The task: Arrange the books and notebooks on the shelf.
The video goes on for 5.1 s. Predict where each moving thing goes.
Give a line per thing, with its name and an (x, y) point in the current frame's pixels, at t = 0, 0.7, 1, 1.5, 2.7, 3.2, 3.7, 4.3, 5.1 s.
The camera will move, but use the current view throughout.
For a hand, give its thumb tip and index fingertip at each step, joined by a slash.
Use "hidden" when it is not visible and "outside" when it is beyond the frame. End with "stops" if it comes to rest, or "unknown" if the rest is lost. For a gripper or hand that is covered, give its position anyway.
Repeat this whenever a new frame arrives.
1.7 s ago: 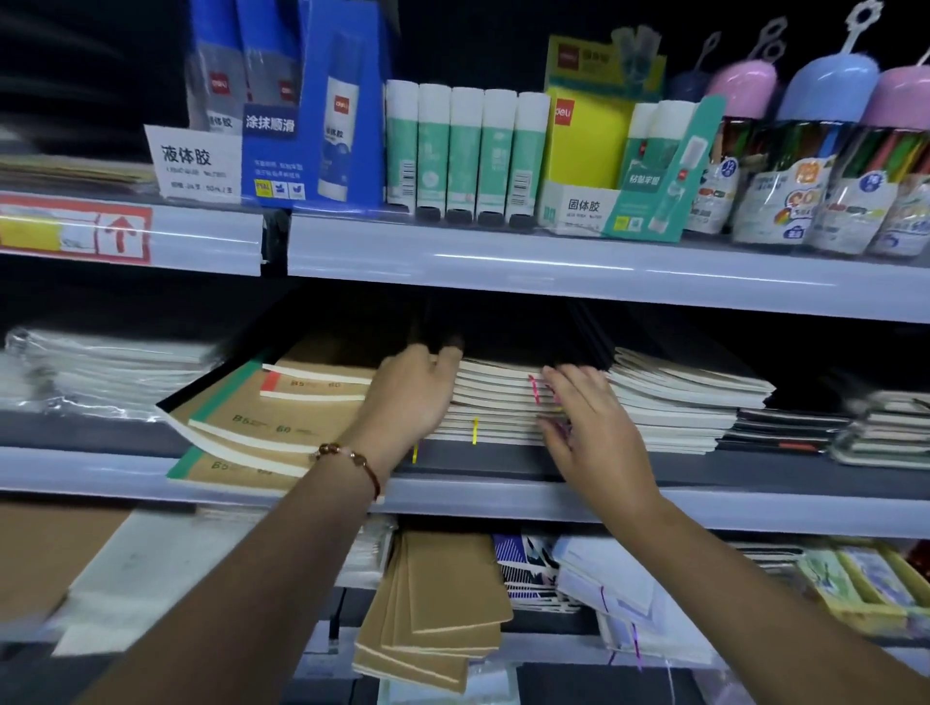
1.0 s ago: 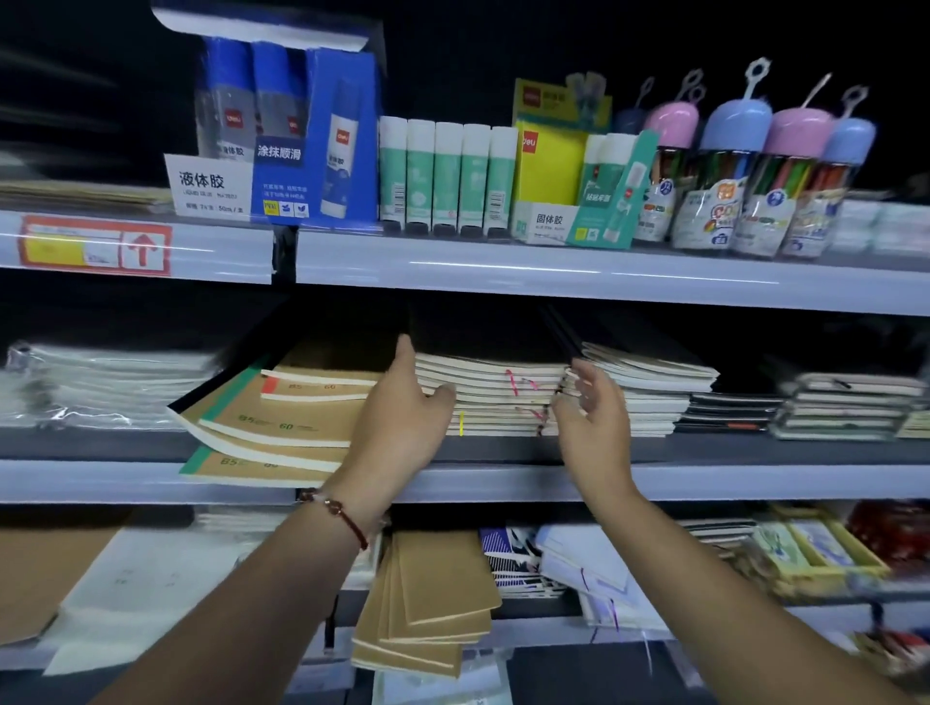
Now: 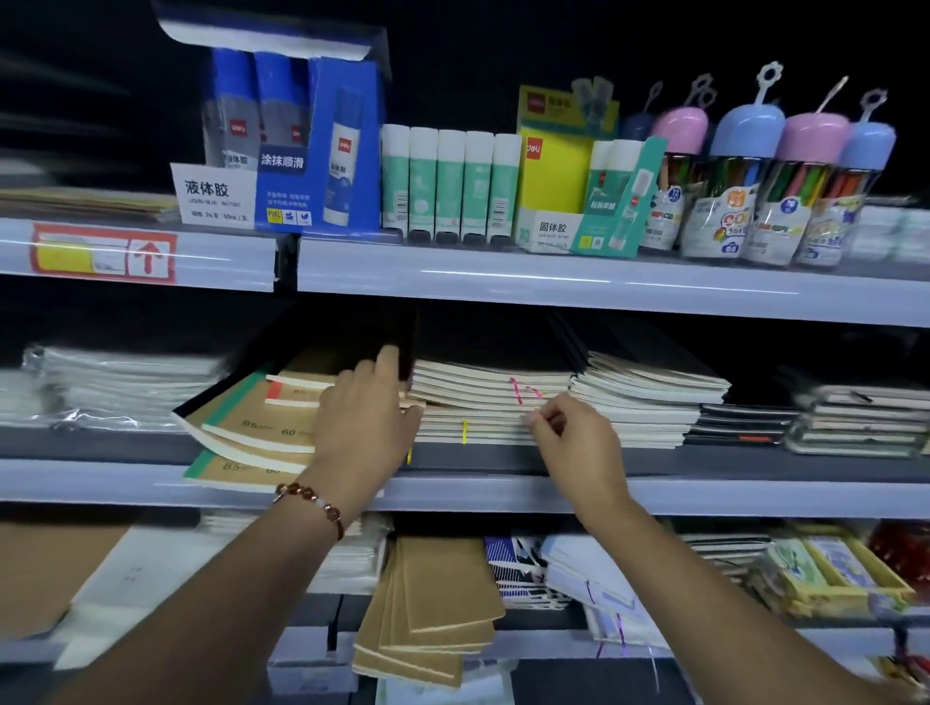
kraft notebooks with green and red spines: (276, 419) (317, 425) (309, 425) (313, 423) (311, 422) (324, 400) (337, 395) (352, 394) (346, 395)
left hand: (418, 405)/(393, 360) (271, 459)/(239, 396) (252, 491)/(226, 394) (262, 485)/(247, 420) (289, 508)/(308, 380) (309, 440)/(295, 383) (329, 417)/(298, 366) (324, 410)/(329, 375) (308, 409)/(307, 375)
right hand: (528, 414)/(538, 429) (397, 426)/(402, 419) (395, 420)/(416, 400) (383, 415)/(398, 400) (309, 439)/(332, 397) (362, 444)/(361, 392) (355, 417)/(352, 388) (351, 424)/(364, 387) (352, 423)/(355, 399)

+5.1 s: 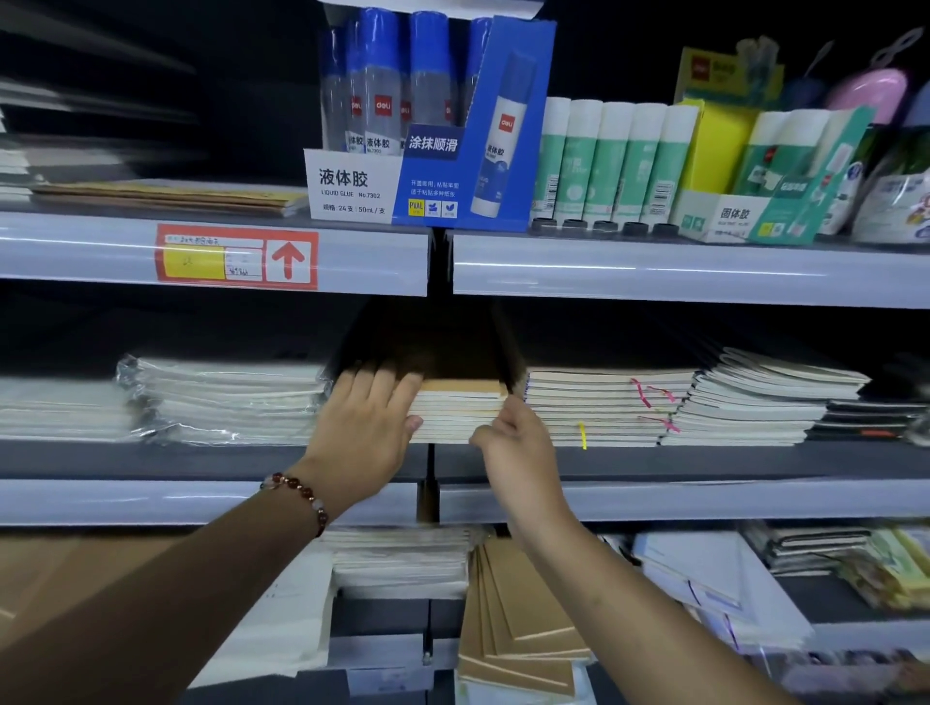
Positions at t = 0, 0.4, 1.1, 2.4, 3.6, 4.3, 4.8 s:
kraft notebooks with green and red spines: (448, 400) (451, 400) (435, 405) (311, 406) (311, 406) (311, 406) hidden
left hand: (413, 417)/(407, 380) (424, 417)/(411, 385) (400, 458)/(404, 382) outside outside outside outside
right hand: (474, 434)/(476, 407) (482, 434)/(492, 397) (471, 446)/(481, 386) outside outside outside outside

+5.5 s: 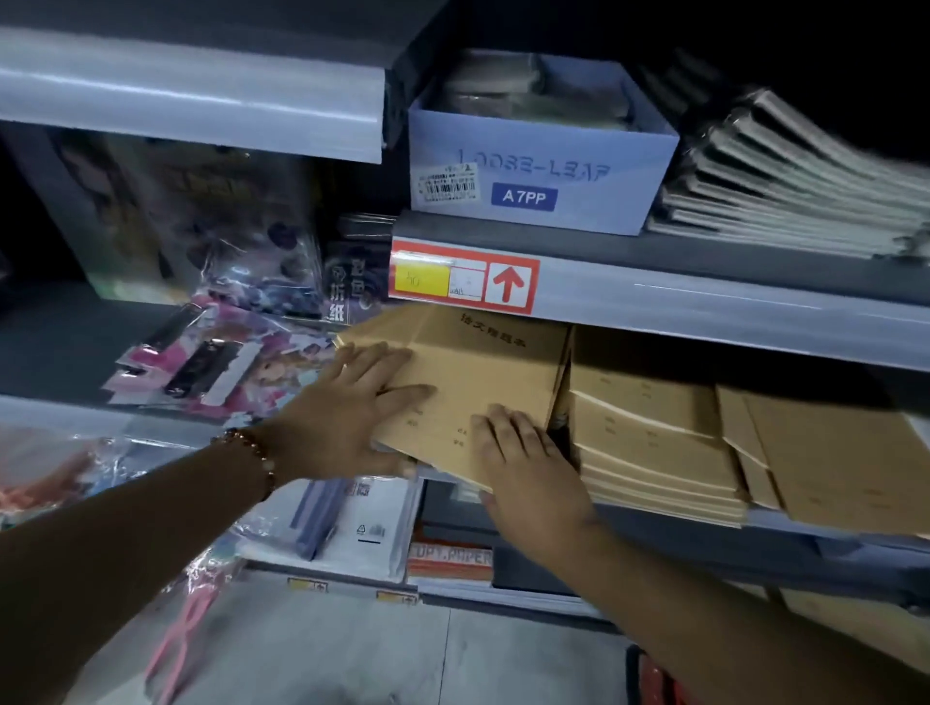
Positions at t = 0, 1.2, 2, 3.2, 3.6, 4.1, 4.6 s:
stack of tan exercise books with printed titles: (465, 385) (463, 392) (474, 431) (466, 419) (488, 392) (475, 410) (473, 405)
left hand: (417, 464)/(428, 388) (459, 484)/(414, 374) (460, 484)/(451, 418) (437, 440)/(451, 405) (464, 423)/(465, 374) (436, 440)/(456, 383) (465, 443)/(469, 384)
right hand: (477, 488)/(479, 407) (464, 481)/(468, 405) (519, 459)/(492, 437) (542, 444)/(503, 417) (557, 402)/(515, 377) (513, 430)/(481, 399) (525, 412)/(488, 379)

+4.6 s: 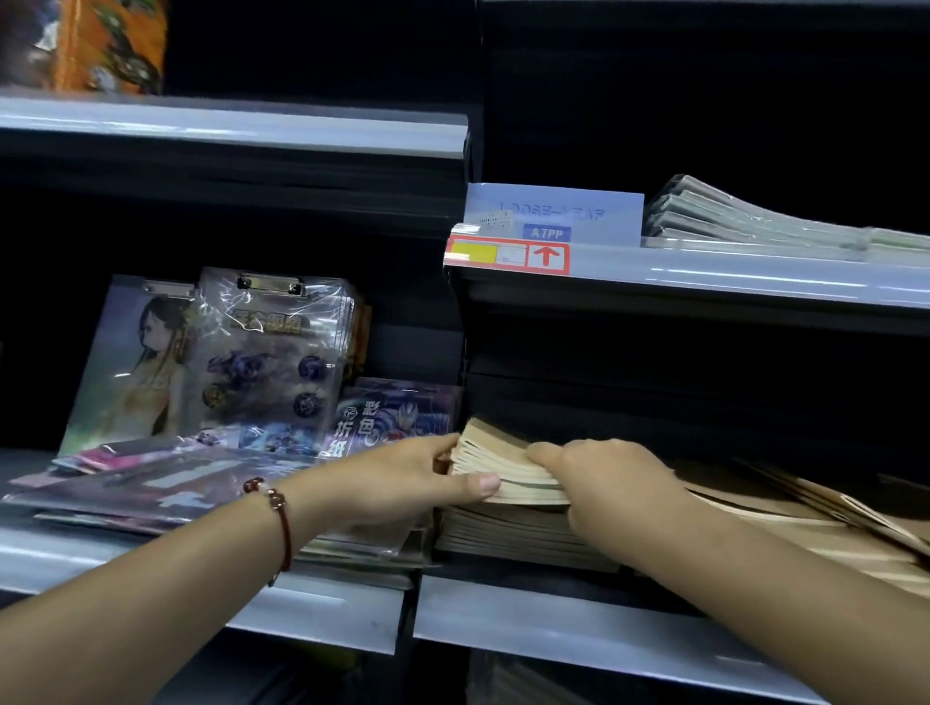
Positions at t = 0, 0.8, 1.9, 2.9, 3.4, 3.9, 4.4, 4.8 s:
stack of tan exercise books with printed titles: (509, 465) (512, 473) (537, 476) (552, 475) stops
stack of small tan exercise books: (777, 516) (777, 516) (777, 516) (764, 545) (775, 540) (737, 514) (722, 513) (732, 521)
left hand: (506, 485)/(501, 451) (498, 498)/(475, 448) (510, 472)/(489, 433) (799, 612)/(753, 516) (768, 573)/(718, 523) (723, 537)/(677, 487) (728, 535)/(685, 474) (721, 529)/(674, 477)
right hand: (574, 489)/(522, 455) (525, 522)/(513, 452) (583, 509)/(559, 485) (917, 644)/(837, 549) (894, 612)/(835, 551) (818, 555)/(816, 527) (843, 579)/(833, 568) (828, 588)/(830, 527)

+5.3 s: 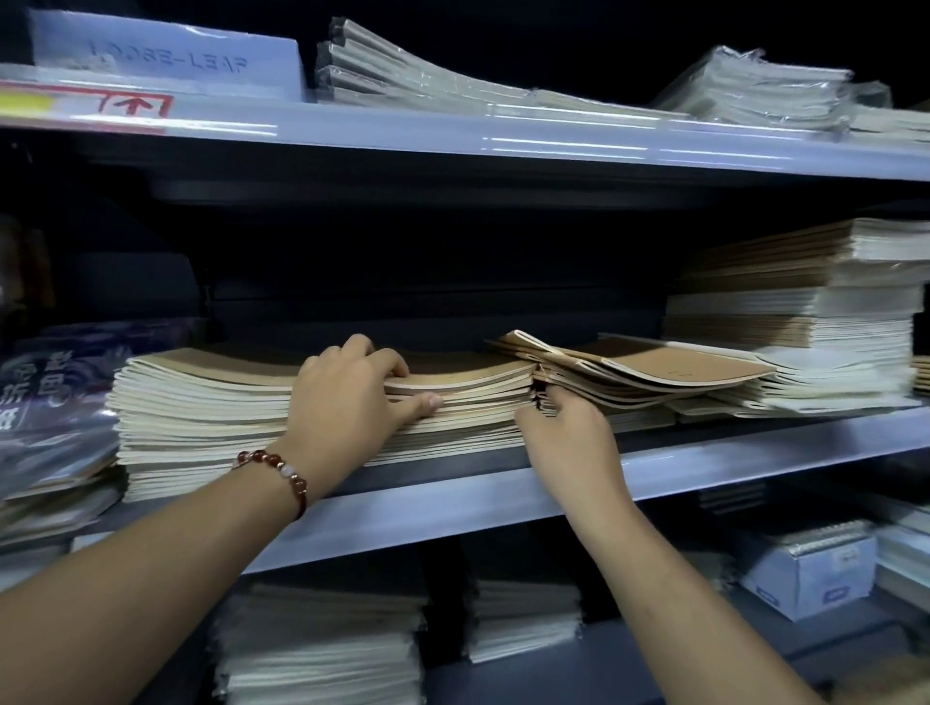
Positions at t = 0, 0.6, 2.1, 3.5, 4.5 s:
stack of small tan exercise books: (458, 395) (443, 392) (434, 396) (410, 398) (410, 398)
bunch of large brown notebooks: (654, 369) (654, 369) (654, 369) (602, 374) (683, 365)
left hand: (444, 394)/(403, 370) (403, 424)/(393, 384) (373, 435)/(383, 425) (594, 408)/(511, 318) (611, 387)/(554, 339)
right hand: (524, 405)/(522, 394) (483, 401)/(502, 376) (455, 421)/(443, 431) (644, 402)/(655, 338) (672, 395)/(662, 381)

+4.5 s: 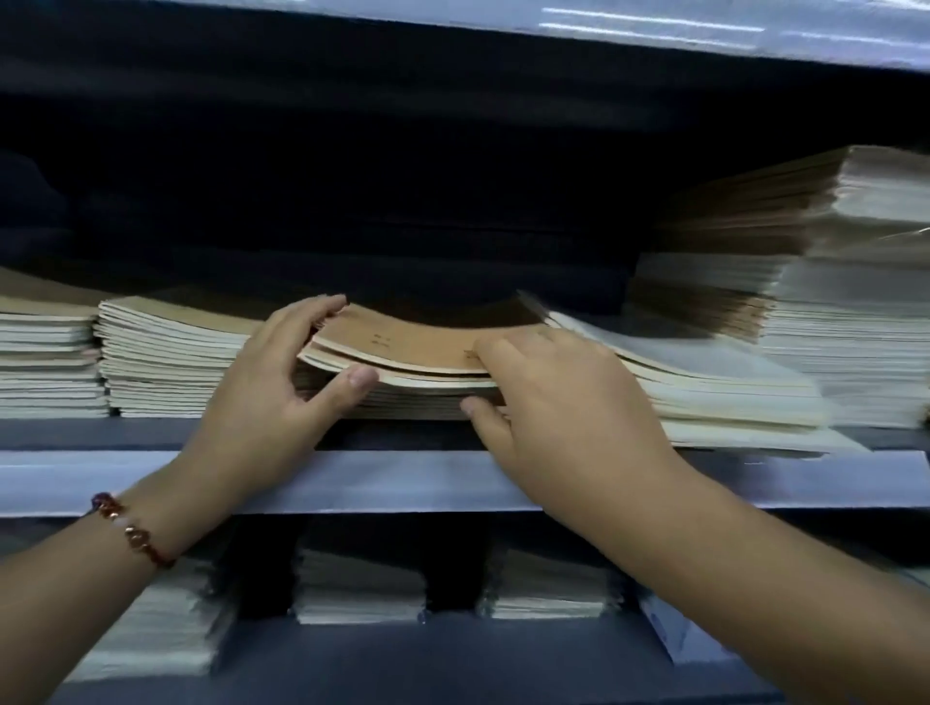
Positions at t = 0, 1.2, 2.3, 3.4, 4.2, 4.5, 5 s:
bunch of large brown notebooks: (421, 349) (426, 353) (399, 344) (454, 359) (416, 351) (412, 344) (412, 338)
left hand: (364, 365)/(348, 292) (358, 372)/(340, 311) (359, 347)/(334, 305) (463, 382)/(462, 330) (380, 366)/(315, 270) (388, 364)/(344, 292) (374, 343)/(332, 276)
right hand: (463, 387)/(478, 364) (469, 399)/(482, 373) (456, 367)/(507, 372) (587, 431)/(581, 421) (484, 367)/(482, 301) (478, 386)/(472, 337) (488, 362)/(480, 337)

